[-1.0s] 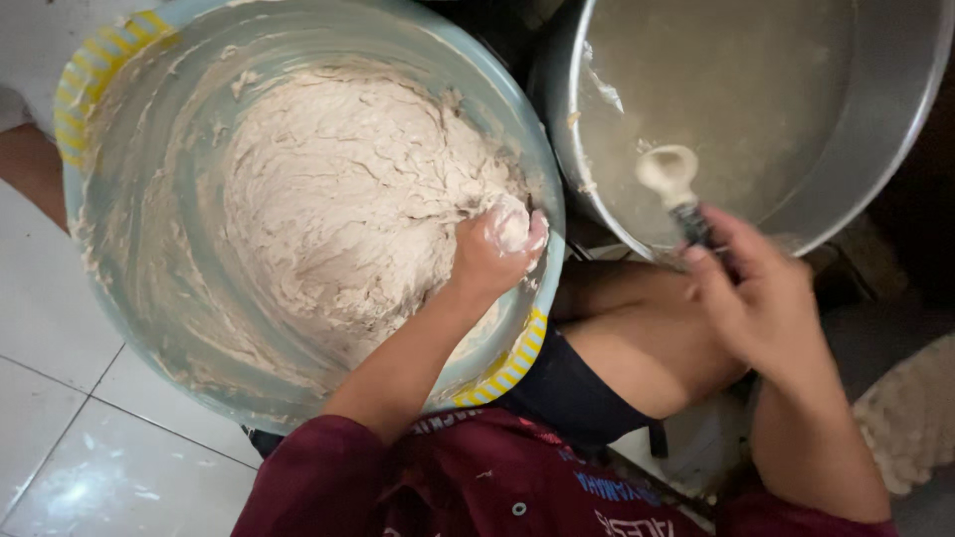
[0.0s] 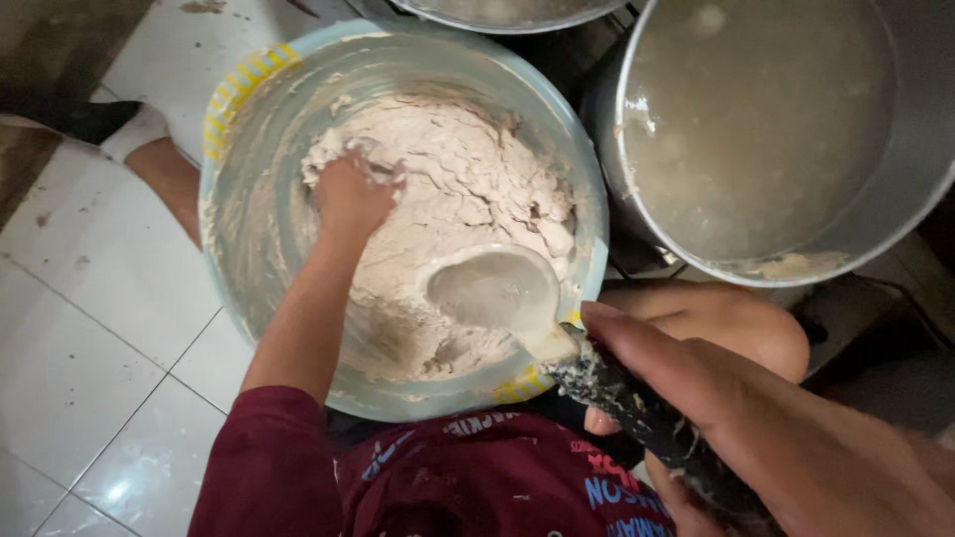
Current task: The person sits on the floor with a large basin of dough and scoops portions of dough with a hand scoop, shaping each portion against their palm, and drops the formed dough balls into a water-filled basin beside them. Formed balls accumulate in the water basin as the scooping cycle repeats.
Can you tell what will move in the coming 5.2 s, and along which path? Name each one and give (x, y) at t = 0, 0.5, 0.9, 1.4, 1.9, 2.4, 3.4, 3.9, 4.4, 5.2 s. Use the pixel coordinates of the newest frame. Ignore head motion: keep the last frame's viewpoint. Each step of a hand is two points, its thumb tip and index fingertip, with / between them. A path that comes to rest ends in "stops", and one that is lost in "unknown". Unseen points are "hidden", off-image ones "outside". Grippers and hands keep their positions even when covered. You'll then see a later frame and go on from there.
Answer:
small scoop with black handle: (575, 358) (674, 144) (758, 165) (667, 239) (614, 263) (729, 210) (689, 230) (699, 236) (630, 265) (806, 151)
pale dough ball: hidden hidden hidden (560, 218) (590, 234) (687, 190) hidden hidden hidden hidden
pale dough ball: hidden hidden hidden hidden hidden (556, 240) (668, 189) hidden hidden hidden
pale dough ball: hidden hidden hidden hidden hidden hidden hidden (563, 243) (604, 235) hidden
left hand: (413, 167)/(369, 149) (380, 204)/(385, 180) (536, 246)/(538, 219) (604, 232)/(577, 222) (596, 260)/(585, 229) (586, 234)/(564, 247) (552, 237)/(529, 215) (597, 238)/(572, 241) (590, 255)/(570, 231) (501, 124)/(459, 107)
right hand: (643, 434)/(617, 311) (714, 239)/(724, 136) (752, 205)/(774, 162) (681, 275)/(688, 234) (634, 303)/(627, 257) (736, 251)/(749, 207) (701, 271)/(699, 224) (714, 269)/(720, 239) (656, 299)/(643, 265) (785, 200)/(815, 152)

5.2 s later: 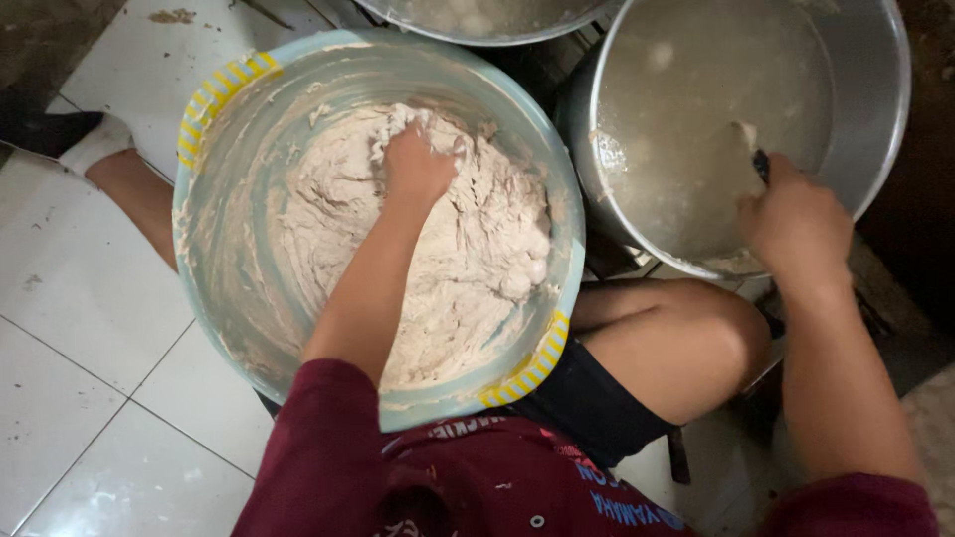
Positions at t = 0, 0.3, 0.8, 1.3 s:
small scoop with black handle: (758, 157) (707, 173) (608, 266) (650, 243)
pale dough ball: hidden hidden (541, 258) (627, 208)
left hand: (477, 133)/(436, 117) (539, 192)/(513, 184) (569, 260)/(552, 245) (552, 243)/(521, 236)
right hand: (742, 201)/(766, 158) (720, 209)/(727, 171) (629, 305)/(629, 261) (660, 285)/(661, 236)

